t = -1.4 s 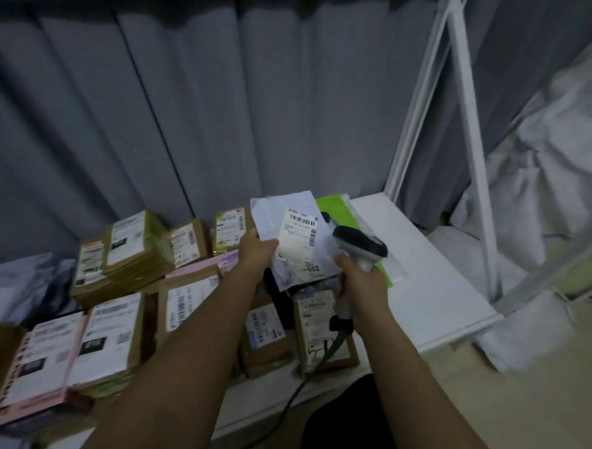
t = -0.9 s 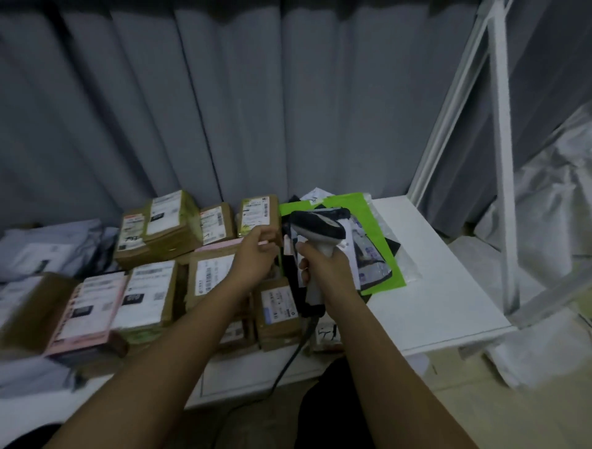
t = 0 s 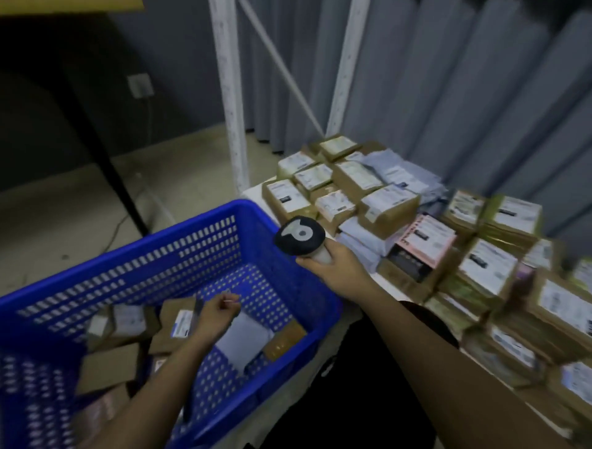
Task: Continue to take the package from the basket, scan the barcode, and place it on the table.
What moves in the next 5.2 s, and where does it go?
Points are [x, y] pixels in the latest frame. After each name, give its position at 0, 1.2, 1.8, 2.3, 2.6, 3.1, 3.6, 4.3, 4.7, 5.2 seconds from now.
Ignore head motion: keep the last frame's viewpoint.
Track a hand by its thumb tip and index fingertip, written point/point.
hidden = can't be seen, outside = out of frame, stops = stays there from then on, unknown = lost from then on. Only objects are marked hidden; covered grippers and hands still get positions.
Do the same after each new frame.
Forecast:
handheld barcode scanner: [304, 243] [319, 233] [381, 193] outside outside outside outside outside outside outside
small brown box with red-cornered label: [284, 340] [287, 326] [310, 222] [557, 224] outside [569, 269] [512, 234] [494, 229] [494, 231] [491, 239]
left hand: [235, 310]/[239, 306] [288, 340]/[274, 314] [302, 228]/[305, 212] [533, 221]/[551, 213] outside [584, 239]/outside [515, 242]/[498, 221] [497, 233]/[488, 213] [496, 235]/[489, 214] [493, 227]/[481, 227]
right hand: [296, 257]/[302, 248] [312, 240]/[317, 252] [360, 204]/[369, 205] outside outside outside outside outside outside outside

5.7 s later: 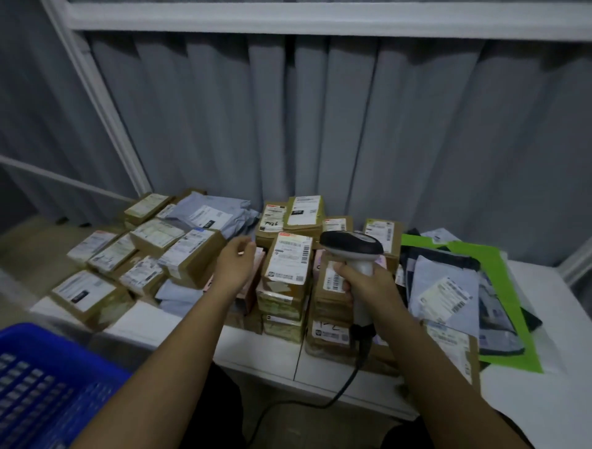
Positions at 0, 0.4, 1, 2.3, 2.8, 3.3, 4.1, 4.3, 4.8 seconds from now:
handheld barcode scanner: [354, 255] [206, 248] [34, 380] [73, 337] [146, 239] [313, 276] [329, 290] [304, 305] [304, 298]
padded white mailer labelled 231: outside outside outside outside [76, 317] [231, 269] [254, 308] [262, 314] [256, 309]
left hand: [252, 240]/[251, 237] [101, 338]/[108, 327] outside outside outside [68, 293]/[76, 273] [188, 323]/[201, 258] [199, 309]/[205, 241] [188, 259]/[173, 244]
right hand: [336, 263]/[340, 273] [191, 271]/[205, 256] [27, 403]/[40, 391] [70, 356]/[75, 357] [120, 266]/[143, 256] [271, 282]/[310, 272] [282, 311]/[309, 287] [262, 345]/[277, 322] [256, 332]/[267, 312]

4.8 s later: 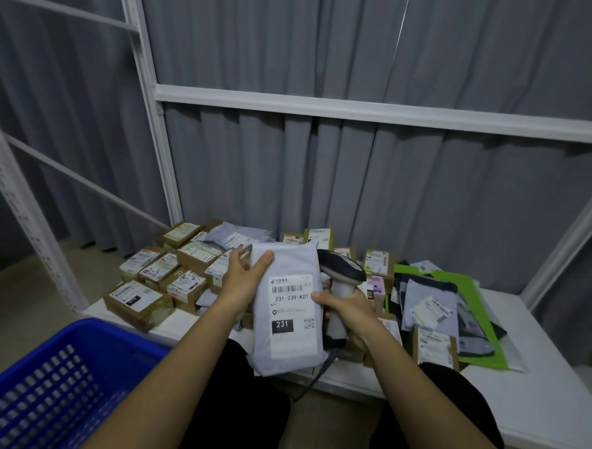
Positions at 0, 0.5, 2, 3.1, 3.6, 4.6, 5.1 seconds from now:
handheld barcode scanner: [341, 277] [342, 273] [469, 296] [405, 295] [171, 284] outside outside
padded white mailer labelled 231: [288, 307] [273, 271] [359, 272] [417, 295] stops
left hand: [271, 250]/[252, 245] [263, 286]/[252, 267] [361, 268]/[346, 252] [362, 285]/[367, 282] [98, 385]/[104, 376] outside outside
right hand: [312, 297]/[317, 287] [322, 282]/[327, 285] [444, 295]/[449, 304] [395, 302]/[393, 300] [166, 309]/[173, 282] outside outside

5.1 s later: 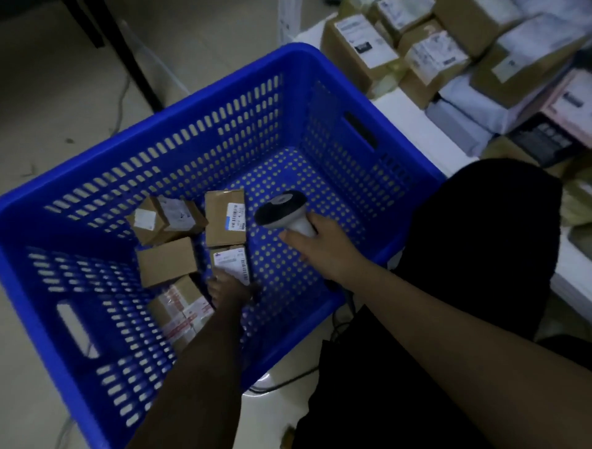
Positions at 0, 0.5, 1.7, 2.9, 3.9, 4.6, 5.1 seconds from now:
handheld barcode scanner: [288, 215] [307, 203] outside outside outside outside outside
brown box marked 4-2: [231, 268] [231, 256] outside outside outside outside outside
left hand: [262, 282]/[215, 270] [254, 251]/[238, 267] [565, 29]/outside outside outside outside outside
right hand: [282, 230]/[285, 228] [299, 218]/[305, 223] outside outside outside outside outside

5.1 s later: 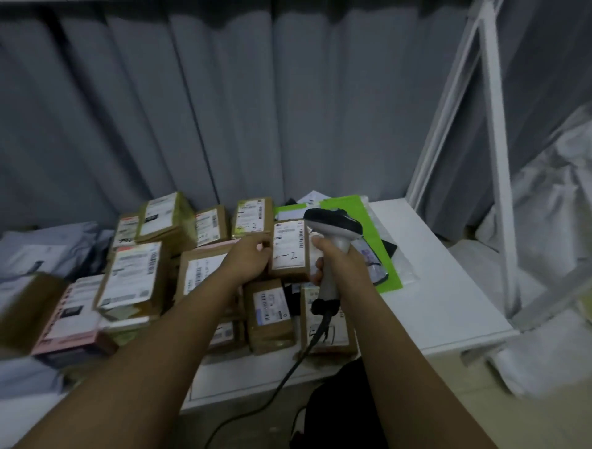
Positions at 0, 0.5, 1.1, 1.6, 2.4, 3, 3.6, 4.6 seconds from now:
handheld barcode scanner: [333, 232] outside outside hidden outside outside outside [74, 269]
left hand: [267, 246]/[274, 239] outside outside outside outside outside outside outside
right hand: [313, 238]/[316, 248] outside outside unknown

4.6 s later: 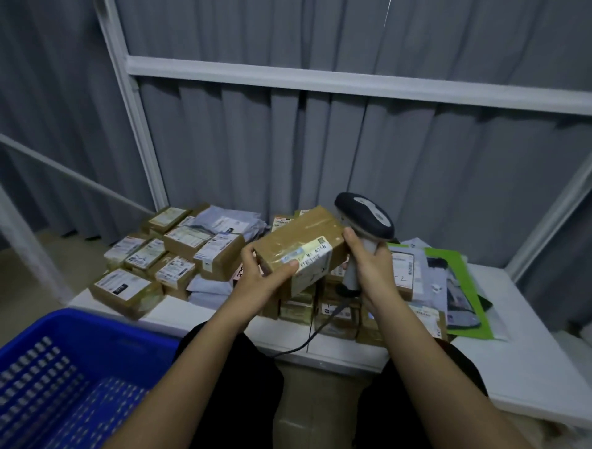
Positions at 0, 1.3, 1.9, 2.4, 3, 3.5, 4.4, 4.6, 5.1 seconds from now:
handheld barcode scanner: [364, 226] [352, 236] [343, 266] [352, 272] [445, 288] [568, 339] [572, 341] [555, 329] [401, 276]
taped brown box with handwritten label: [301, 251] [292, 257] [270, 242] [273, 241] [350, 250] [478, 302] [477, 346] [481, 354] [481, 354]
left hand: [299, 260]/[264, 237] [297, 283]/[280, 259] [280, 270]/[261, 248] [282, 269]/[264, 248] [352, 268]/[339, 258] [478, 308]/[470, 308] [489, 376]/[491, 350] [494, 355]/[500, 336] [350, 290]/[354, 280]
right hand: [342, 226]/[355, 225] [331, 244]/[348, 235] [317, 281]/[327, 282] [330, 286]/[337, 287] [420, 291]/[426, 303] [539, 331]/[540, 342] [544, 332]/[546, 343] [531, 323]/[533, 337] [391, 283]/[389, 276]

